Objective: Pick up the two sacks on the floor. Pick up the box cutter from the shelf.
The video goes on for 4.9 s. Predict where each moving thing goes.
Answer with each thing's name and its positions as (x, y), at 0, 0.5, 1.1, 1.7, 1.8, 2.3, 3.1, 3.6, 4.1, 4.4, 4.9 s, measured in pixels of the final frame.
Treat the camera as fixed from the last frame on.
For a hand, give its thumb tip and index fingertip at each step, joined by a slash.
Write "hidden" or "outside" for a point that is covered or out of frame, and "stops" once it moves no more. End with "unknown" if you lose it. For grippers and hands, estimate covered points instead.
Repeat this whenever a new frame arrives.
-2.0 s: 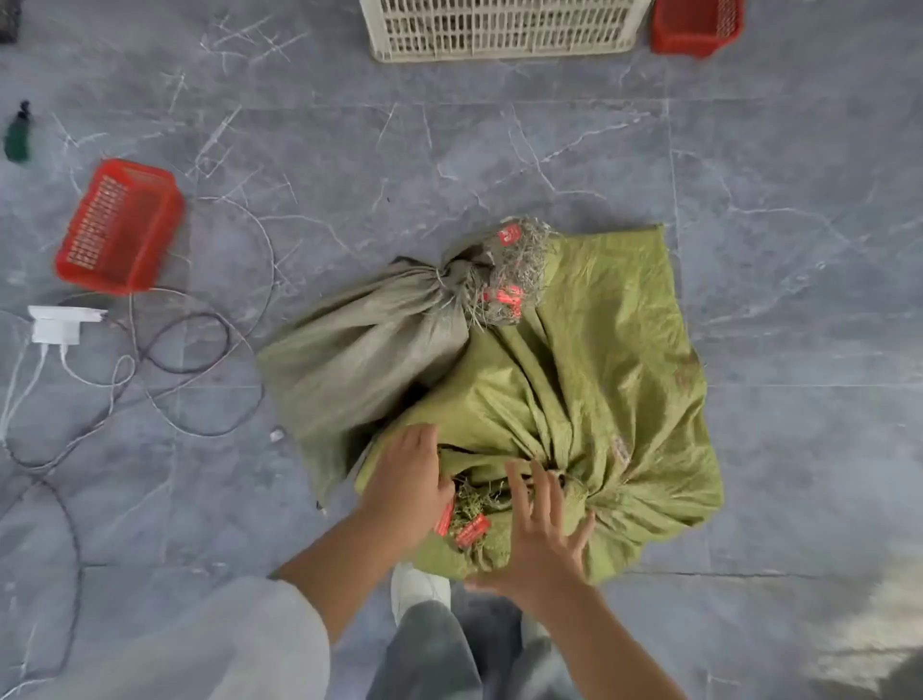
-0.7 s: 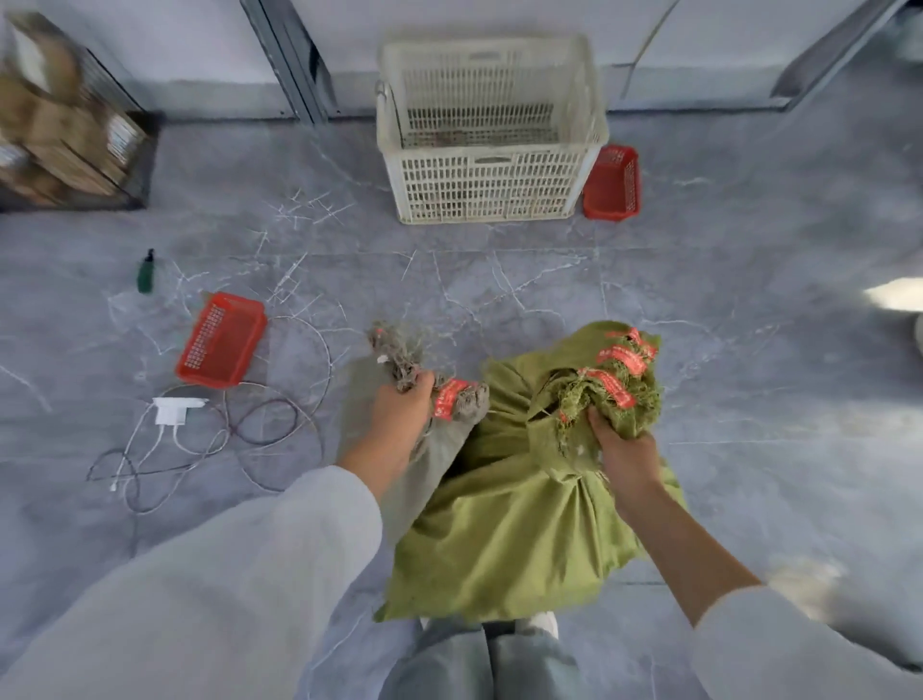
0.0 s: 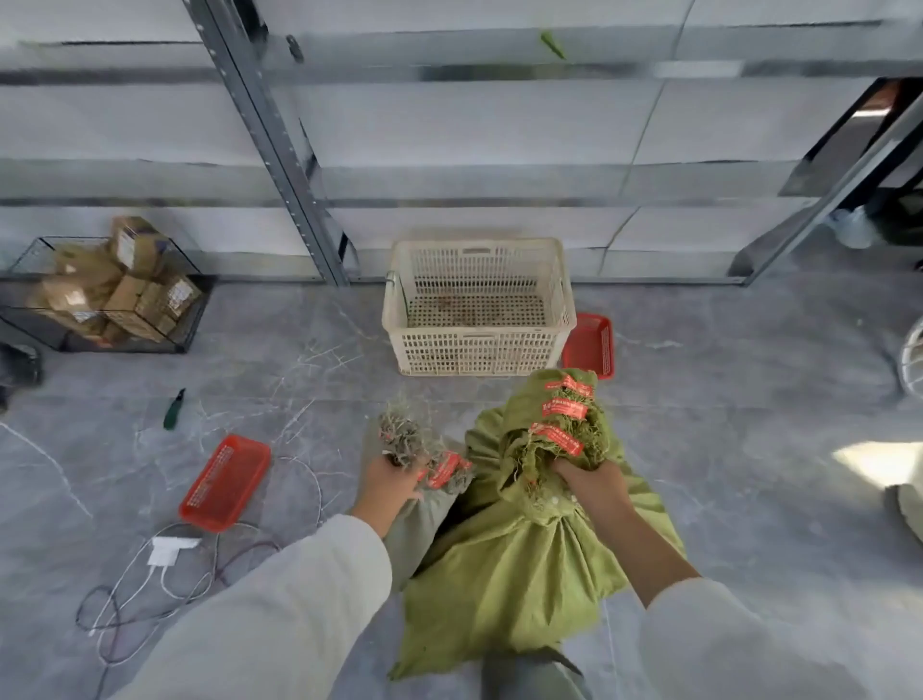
gray woven sack: (418, 512) (444, 447) (433, 409) (433, 427) (420, 435) stops
large green woven sack: (526, 541) (539, 441) (529, 416) (546, 431) stops
lime green box cutter: (552, 45) (552, 45) (552, 45) (552, 45) (552, 45) (552, 45) (552, 45) (552, 45) (544, 57) (525, 93) (527, 187)
left hand: (435, 451)/(426, 461) (464, 356)/(453, 352) (458, 347)/(455, 348) (473, 391)/(474, 372) (479, 377)/(483, 363) (519, 177)/(512, 162) (516, 24)/outside (491, 23)/outside (469, 56)/(466, 32) (477, 61)/(472, 36) (472, 182)/(463, 154)
right hand: (550, 464)/(560, 471) (558, 349)/(560, 342) (513, 349)/(515, 345) (523, 388)/(536, 362) (526, 380)/(535, 356) (543, 170)/(542, 146) (541, 18)/outside (534, 38)/(545, 32) (548, 55)/(547, 46) (525, 87)/(524, 81) (529, 179)/(512, 186)

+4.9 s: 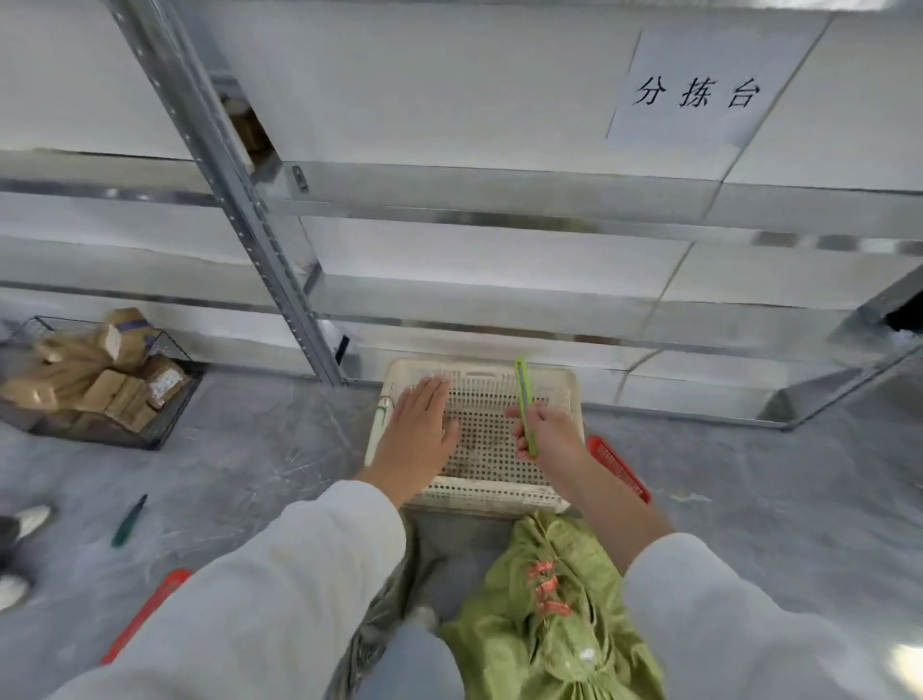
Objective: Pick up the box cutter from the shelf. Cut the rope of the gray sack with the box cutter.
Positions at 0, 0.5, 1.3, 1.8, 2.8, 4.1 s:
gray woven sack: (387, 606) (387, 606) (387, 606) (389, 554) (397, 561) (403, 567)
lime green box cutter: (526, 407) (473, 495) (413, 588) (422, 543) (412, 621) (424, 618)
left hand: (453, 415)/(446, 372) (390, 509)/(387, 461) (317, 642)/(357, 595) (388, 596)/(396, 567) (386, 587)/(400, 583) (405, 582)/(408, 589)
right hand: (528, 413)/(506, 419) (469, 526)/(456, 539) (411, 603)/(408, 620) (413, 555)/(402, 567) (397, 620)/(390, 617) (410, 608)/(415, 628)

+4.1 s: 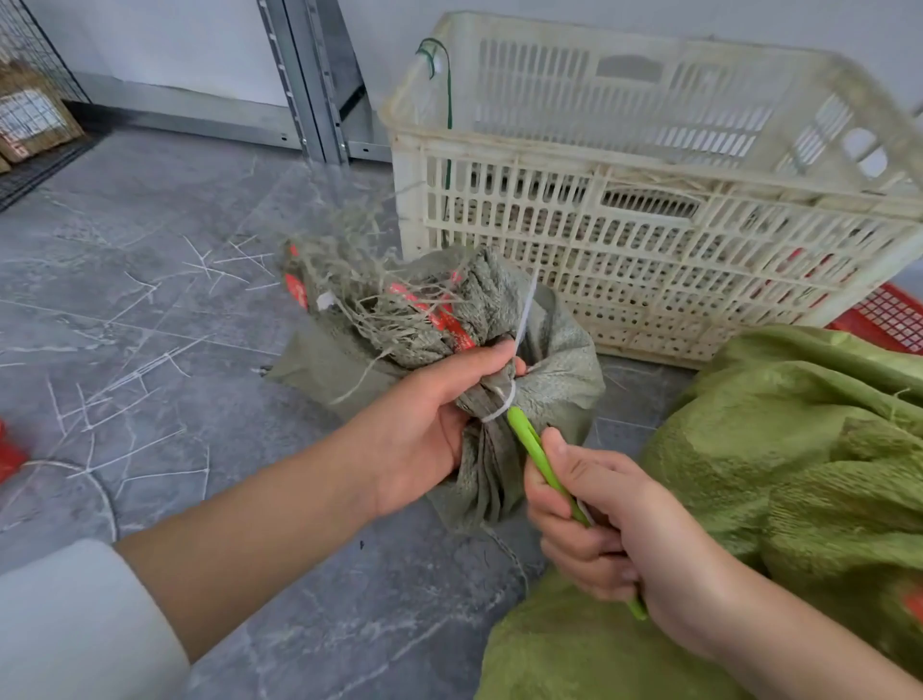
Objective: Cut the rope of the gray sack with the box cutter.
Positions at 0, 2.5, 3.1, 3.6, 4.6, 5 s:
gray woven sack: (476, 375) (444, 414) (444, 414) (444, 414) (475, 416) (480, 425)
lime green box cutter: (565, 494) (520, 230) (301, 494) (303, 451) (620, 508) (615, 465)
white zip tie cord: (512, 382) (353, 394) (228, 518) (237, 511) stops
left hand: (517, 350)/(530, 373) (324, 403)/(333, 427) (203, 559)/(212, 542) (286, 533)/(303, 481) (462, 545)/(480, 510) (522, 565)/(492, 493)
right hand: (547, 430)/(565, 506) (483, 249)/(475, 282) (268, 486)/(257, 503) (267, 445)/(245, 464) (599, 436)/(566, 490) (621, 458)/(578, 516)

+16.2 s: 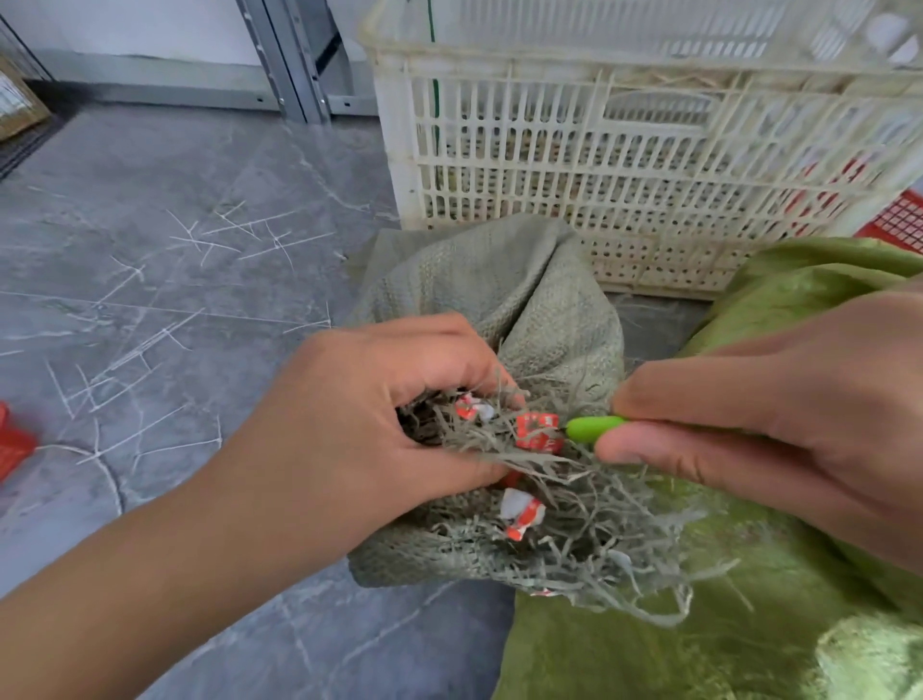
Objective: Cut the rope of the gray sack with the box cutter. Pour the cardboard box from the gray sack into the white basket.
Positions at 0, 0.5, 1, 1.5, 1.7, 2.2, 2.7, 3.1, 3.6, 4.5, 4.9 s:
lime green box cutter: hidden hidden hidden (574, 418) (573, 418) (735, 194) (616, 415) (536, 286) (572, 254) hidden hidden

